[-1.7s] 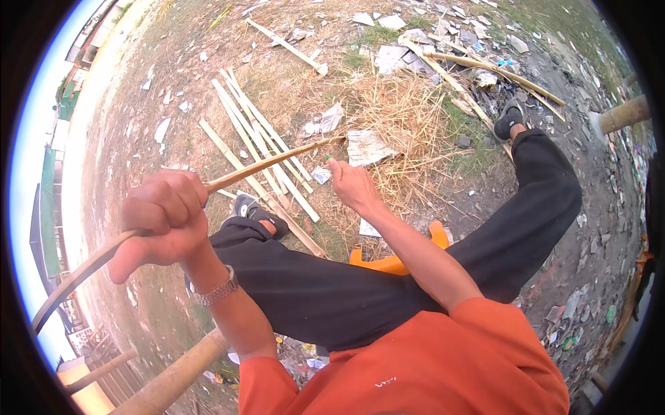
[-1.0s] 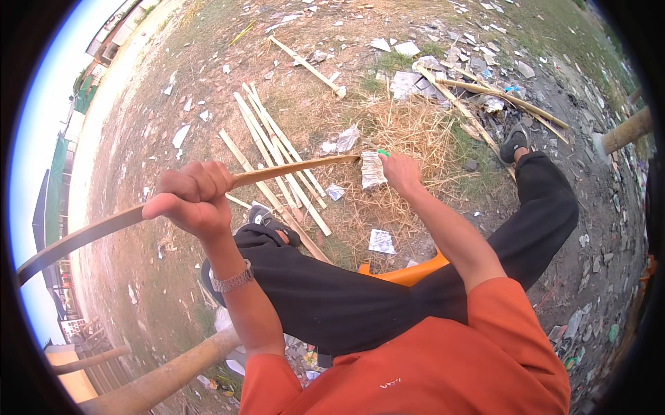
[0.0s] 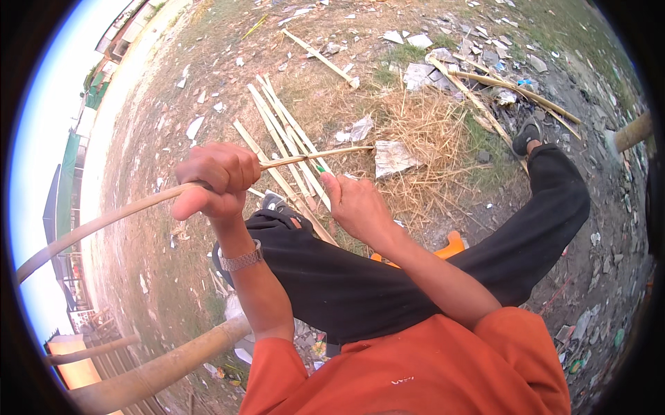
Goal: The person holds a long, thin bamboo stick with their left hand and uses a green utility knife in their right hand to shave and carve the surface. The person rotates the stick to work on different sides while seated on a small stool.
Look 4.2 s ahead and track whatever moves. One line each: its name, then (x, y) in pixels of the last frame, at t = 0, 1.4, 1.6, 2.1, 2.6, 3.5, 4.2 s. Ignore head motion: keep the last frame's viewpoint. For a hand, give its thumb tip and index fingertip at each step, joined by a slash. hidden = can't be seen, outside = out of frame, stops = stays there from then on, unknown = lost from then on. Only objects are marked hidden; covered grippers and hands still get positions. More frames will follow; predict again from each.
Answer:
green utility knife: (320, 169) (360, 177) (369, 171) (356, 168) (369, 161) (292, 171) (309, 169)
left hand: (169, 216)/(213, 188) (166, 217)/(209, 183) (156, 210)/(202, 181) (156, 206)/(207, 180) (156, 212)/(206, 183) (158, 160)/(208, 178) (160, 153)/(197, 161)
right hand: (329, 176)/(340, 197) (363, 181)/(366, 200) (369, 175)/(370, 194) (361, 167)/(364, 188) (367, 162)/(374, 178) (294, 183)/(306, 194) (314, 182)/(327, 193)

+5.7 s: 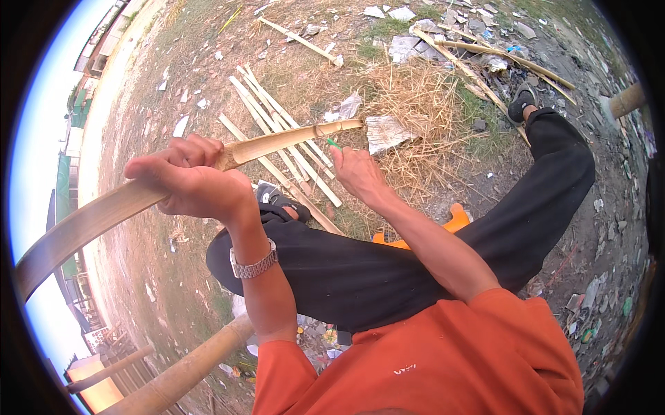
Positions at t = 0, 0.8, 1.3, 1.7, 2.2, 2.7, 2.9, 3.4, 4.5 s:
long thin bamboo stick: (232, 156) (233, 143) (229, 146) (237, 142) (238, 145) (219, 150) (216, 147) (214, 150) (220, 150)
green utility knife: (331, 143) (344, 146) (324, 144) (331, 139) (327, 137) (377, 156) (366, 156) (316, 135) (307, 140)
left hand: (124, 162)/(176, 171) (119, 154)/(176, 164) (120, 156)/(175, 170) (124, 155)/(181, 169) (121, 160)/(179, 172) (118, 158)/(165, 167) (119, 154)/(162, 163) (119, 166)/(163, 171) (119, 165)/(166, 173)
right hand: (332, 146)/(342, 158) (341, 146)/(350, 162) (328, 151)/(336, 170) (332, 144)/(339, 162) (328, 139)/(337, 155) (375, 155)/(381, 169) (370, 159)/(376, 174) (322, 137)/(333, 156) (314, 143)/(324, 162)

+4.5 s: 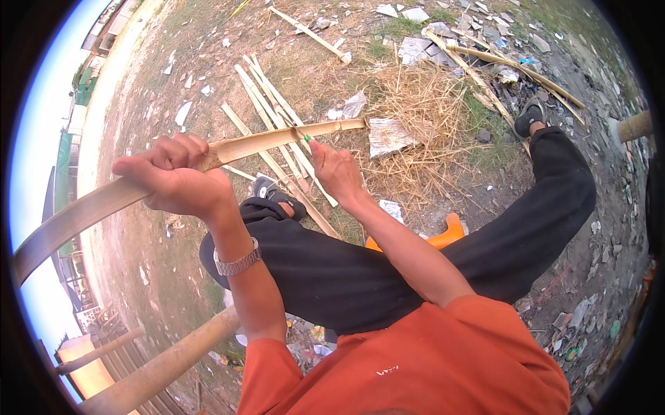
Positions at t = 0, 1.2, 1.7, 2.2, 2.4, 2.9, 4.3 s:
long thin bamboo stick: (216, 155) (210, 148) (221, 145) (225, 140) (225, 144) (225, 139) (221, 143)
green utility knife: (308, 139) (387, 168) (293, 130) (323, 134) (314, 132) (340, 132) (341, 129)
left hand: (113, 170)/(161, 176) (114, 147)/(161, 160) (119, 146)/(166, 154) (117, 145)/(169, 159) (117, 151)/(171, 163) (113, 148)/(168, 163) (109, 153)/(163, 165)
right hand: (315, 143)/(323, 163) (380, 167)/(383, 185) (300, 134)/(310, 160) (329, 137)/(332, 162) (320, 135)/(328, 161) (345, 133)/(347, 161) (346, 130)/(351, 150)

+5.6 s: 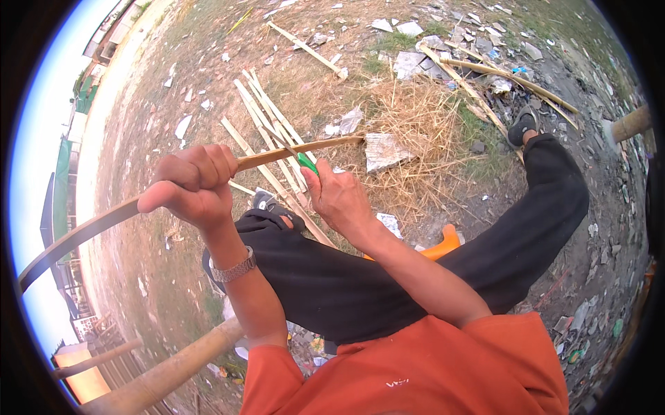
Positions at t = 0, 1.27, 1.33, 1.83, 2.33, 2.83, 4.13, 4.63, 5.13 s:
long thin bamboo stick: (244, 163) (236, 161) (243, 160) (240, 162) (239, 160) (254, 170) (264, 167) (249, 168) (251, 164)
green utility knife: (306, 163) (383, 171) (379, 169) (354, 156) (331, 149) (293, 171) (324, 164) (360, 167) (346, 165)
left hand: (137, 206)/(188, 184) (143, 178)/(189, 184) (138, 173)/(186, 179) (129, 183)/(180, 184) (136, 210)/(184, 187) (149, 227)/(196, 194) (155, 201)/(207, 187) (144, 190)/(192, 186) (139, 173)/(190, 179)
right hand: (306, 172)/(319, 177) (383, 175)/(388, 188) (377, 172)/(381, 183) (356, 159)/(363, 167) (334, 157)/(340, 177) (306, 177)/(312, 187) (327, 173)/(333, 187) (360, 166)/(361, 186) (350, 169)/(354, 187)

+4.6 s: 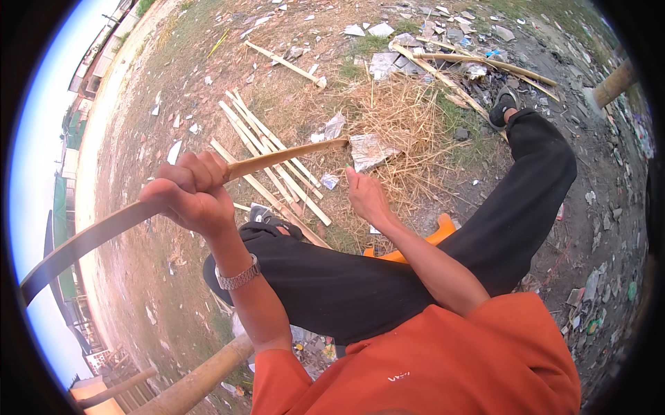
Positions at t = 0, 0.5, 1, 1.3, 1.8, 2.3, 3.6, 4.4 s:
long thin bamboo stick: (236, 170) (238, 166) (233, 165) (228, 166) (225, 169) (226, 162) (223, 165) (228, 169)
green utility knife: (347, 167) (333, 167) (319, 160) (340, 160) (365, 171) (334, 153) (286, 158) (330, 159)
left hand: (141, 194)/(186, 192) (136, 179)/(183, 185) (131, 178)/(180, 190) (127, 183)/(175, 194) (124, 186)/(172, 196) (122, 185)/(171, 190) (129, 193)/(175, 185) (132, 210)/(179, 195)
right hand: (347, 166)/(350, 186) (338, 170)/(344, 188) (329, 163)/(336, 183) (344, 162)/(348, 183) (363, 171)/(369, 189) (335, 153)/(342, 172) (296, 158)/(306, 179) (332, 158)/(338, 178)

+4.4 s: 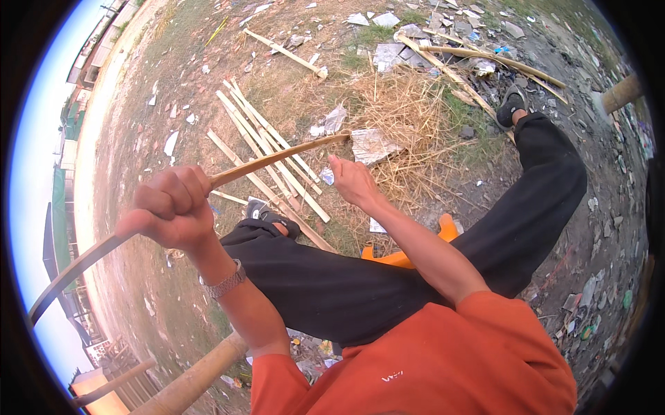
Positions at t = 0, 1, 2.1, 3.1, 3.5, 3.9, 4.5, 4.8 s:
long thin bamboo stick: (218, 181) (215, 176) (216, 183) (221, 194) (227, 187) (221, 189) stops
green utility knife: (330, 157) (366, 128) (304, 156) (286, 176) (284, 177) (306, 170) (315, 165) (328, 162)
left hand: (118, 233)/(167, 210) (117, 225)/(164, 207) (125, 221)/(174, 205) (137, 243)/(183, 216) (135, 235)/(183, 212) (130, 229)/(177, 209) stops
right hand: (332, 156)/(339, 176) (364, 130)/(370, 143) (304, 162)/(314, 183) (286, 191)/(298, 191) (289, 190)/(300, 189) (306, 179)/(317, 181) (311, 176)/(322, 177) (325, 170)/(333, 173)

